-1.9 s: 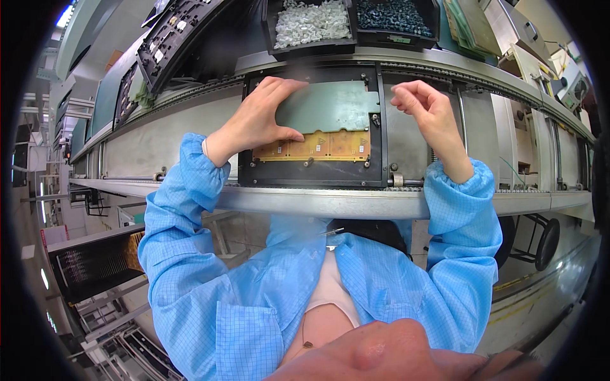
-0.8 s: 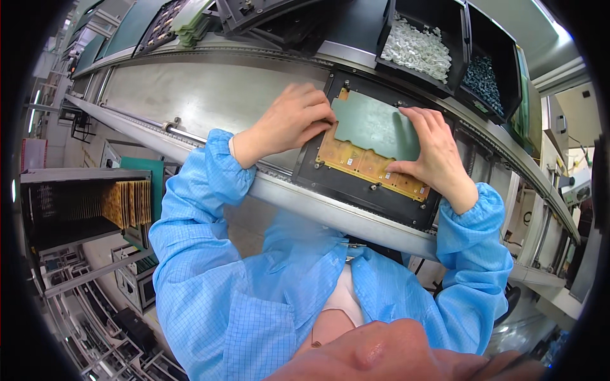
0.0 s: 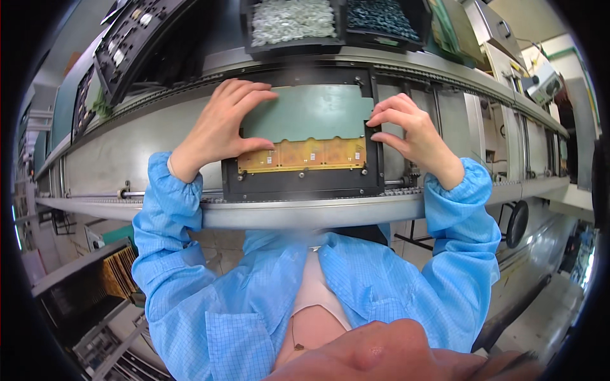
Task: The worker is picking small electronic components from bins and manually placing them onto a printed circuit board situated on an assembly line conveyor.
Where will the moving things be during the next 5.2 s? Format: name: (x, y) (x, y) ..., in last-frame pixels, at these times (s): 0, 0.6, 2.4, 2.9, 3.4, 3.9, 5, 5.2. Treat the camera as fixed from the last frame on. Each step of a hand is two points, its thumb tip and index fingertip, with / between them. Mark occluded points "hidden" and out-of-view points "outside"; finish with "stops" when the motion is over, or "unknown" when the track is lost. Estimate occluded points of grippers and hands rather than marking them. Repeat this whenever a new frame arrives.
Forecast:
green cover plate: (307, 112) (316, 115) (482, 148) stops
black carrier tray: hidden hidden (151, 116) (297, 156) (308, 137) (312, 134) (333, 131) (333, 131)
left hand: (267, 145)/(273, 96) (268, 148)/(273, 97) (118, 166)/(104, 148) (230, 170)/(208, 136) (246, 147)/(232, 114) (254, 147)/(239, 117) (140, 273)/(132, 271) (155, 277)/(146, 275)
right hand: (377, 138)/(375, 123) (371, 120)/(376, 117) (369, 121)/(363, 113) (385, 116)/(368, 121) (384, 102)/(371, 108) (390, 99)/(378, 103) (359, 99)/(352, 89) (332, 136)/(322, 123)

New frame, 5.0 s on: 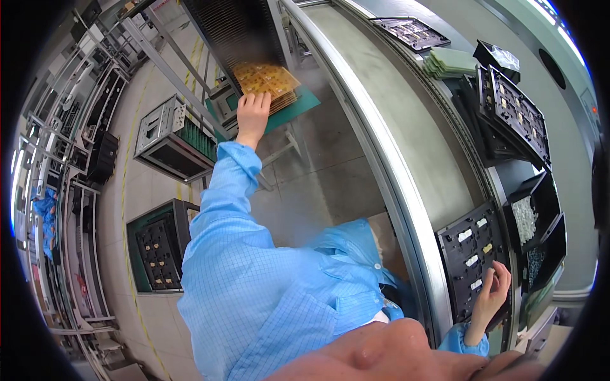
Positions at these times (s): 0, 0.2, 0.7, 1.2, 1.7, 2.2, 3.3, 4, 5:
yellow circuit board panel: (265, 80) (307, 106) (488, 252) (478, 259) (469, 259) (471, 261) (471, 266) stops
left hand: (264, 105)/(265, 95) (292, 133)/(300, 124) (436, 269)/(445, 275) (443, 211)/(457, 219) (453, 219)/(469, 224) (452, 233)/(468, 228) (443, 233)/(445, 232) (441, 292)/(446, 280) (455, 234)/(462, 227)
right hand: (492, 271)/(494, 264) (477, 267)/(481, 258) (505, 266)/(507, 252) (494, 248)/(492, 244) (482, 250)/(491, 240) (480, 265)/(489, 256) (456, 321)/(459, 315) (494, 289)/(496, 289) (490, 263)/(493, 261)

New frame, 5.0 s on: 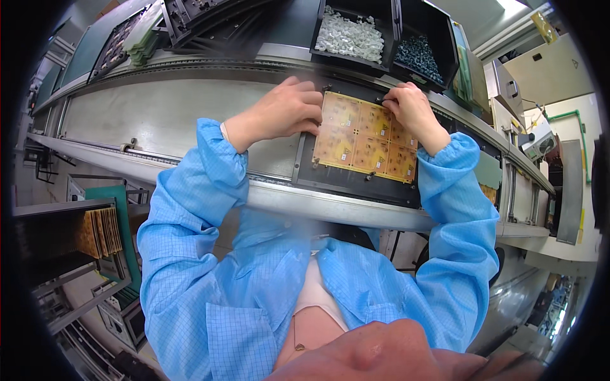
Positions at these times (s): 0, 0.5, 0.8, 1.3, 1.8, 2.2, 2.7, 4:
small white connector: hidden hidden hidden hidden hidden (352, 55) (360, 55) (398, 118)
small dark capacitor: hidden hidden hidden hidden hidden hidden (397, 53) (404, 109)
left hand: (316, 134)/(314, 121) (328, 128)/(313, 124) (320, 89)/(321, 88) (344, 71)/(345, 67) (335, 41)/(334, 42) (338, 50)/(340, 45) (340, 53)/(347, 50) (374, 112)/(377, 105)
right hand: (387, 104)/(389, 98) (387, 104)/(389, 104) (391, 109)/(394, 108) (422, 119)/(427, 117) (406, 98)/(407, 95) (391, 36)/(392, 30) (399, 55)/(397, 53) (408, 112)/(408, 108)

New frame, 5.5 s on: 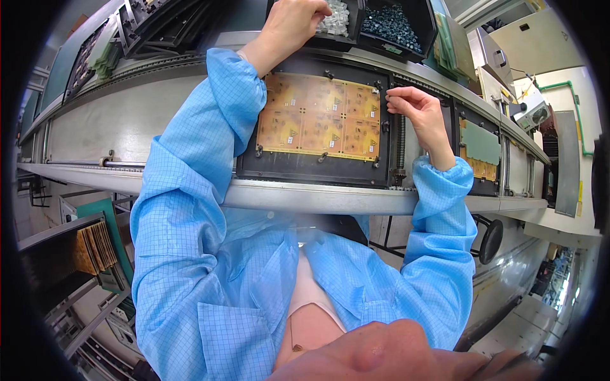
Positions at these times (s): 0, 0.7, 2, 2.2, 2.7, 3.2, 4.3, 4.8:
small dark capacitor: (387, 96) (380, 94) (381, 97) (382, 99) (382, 95) (365, 93) stops
small white connector: (325, 14) (312, 59) (308, 58) (307, 59) (306, 61) (313, 82) (360, 115) (364, 116)
left hand: (321, 14)/(325, 14) (317, 59)/(321, 54) (314, 59)/(317, 53) (312, 58)/(314, 54) (311, 60)/(314, 57) (307, 88)/(315, 82) (347, 110)/(353, 107) (346, 113)/(352, 107)
right hand: (394, 98)/(387, 90) (393, 98)/(391, 91) (397, 101)/(397, 98) (396, 101)/(396, 98) (396, 97)/(393, 92) (401, 103)/(395, 88) (381, 21)/(378, 20) (390, 19)/(386, 14)

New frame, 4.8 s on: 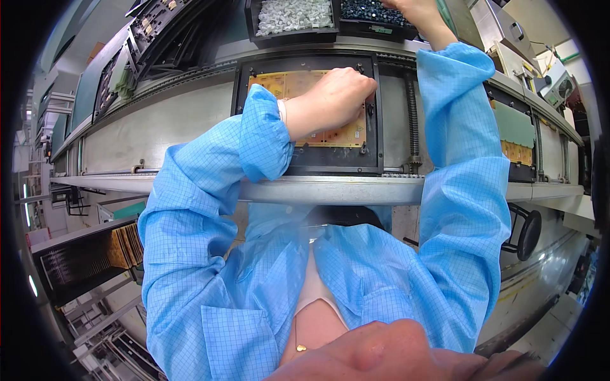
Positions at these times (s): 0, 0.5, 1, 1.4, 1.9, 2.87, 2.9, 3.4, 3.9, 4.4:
small dark capacitor: hidden (394, 52) (389, 101) (371, 113) (364, 108) (354, 112) (355, 111) (338, 117) (316, 119) (364, 107)
small white connector: hidden hidden hidden (309, 47) (315, 80) (312, 75) (312, 74) (339, 112) (337, 107) (335, 102)
left hand: (355, 104)/(361, 97) (329, 31)/(325, 30) (315, 22)/(312, 20) (302, 48)/(303, 46) (308, 83)/(312, 78) (306, 78)/(309, 69) (306, 78)/(309, 69) (332, 112)/(336, 106) (343, 125)/(341, 118) (330, 107)/(331, 100)
right hand: (385, 0)/outside (405, 48)/(393, 45) (409, 98)/(397, 95) (400, 115)/(393, 106) (397, 114)/(397, 109) (395, 106)/(395, 102) (395, 106)/(396, 101) (381, 115)/(378, 113) (355, 117)/(355, 114) (398, 110)/(396, 105)

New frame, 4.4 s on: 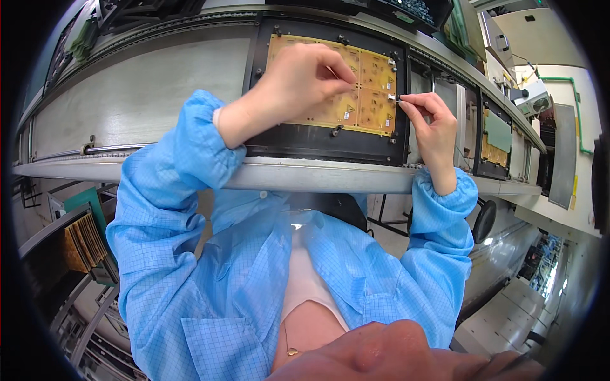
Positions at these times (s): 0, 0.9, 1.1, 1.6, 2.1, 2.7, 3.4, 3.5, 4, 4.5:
small white connector: (354, 85) (329, 58) (326, 58) (315, 46) (341, 52) (353, 49) stops
small dark capacitor: hidden hidden hidden hidden hidden outside outside outside (390, 49) (371, 59)
left hand: (348, 89)/(349, 81) (324, 61)/(327, 55) (326, 60)/(324, 58) (311, 56)/(311, 53) (322, 60)/(322, 57) (336, 46)/(334, 44) (335, 46)/(328, 44) (330, 45)/(327, 46) outside outside
right hand: (406, 104)/(405, 98) (404, 105)/(405, 100) (402, 106)/(403, 101) (416, 98)/(415, 96) (398, 3)/outside outside outside outside (400, 47)/(388, 40) (375, 61)/(372, 58)

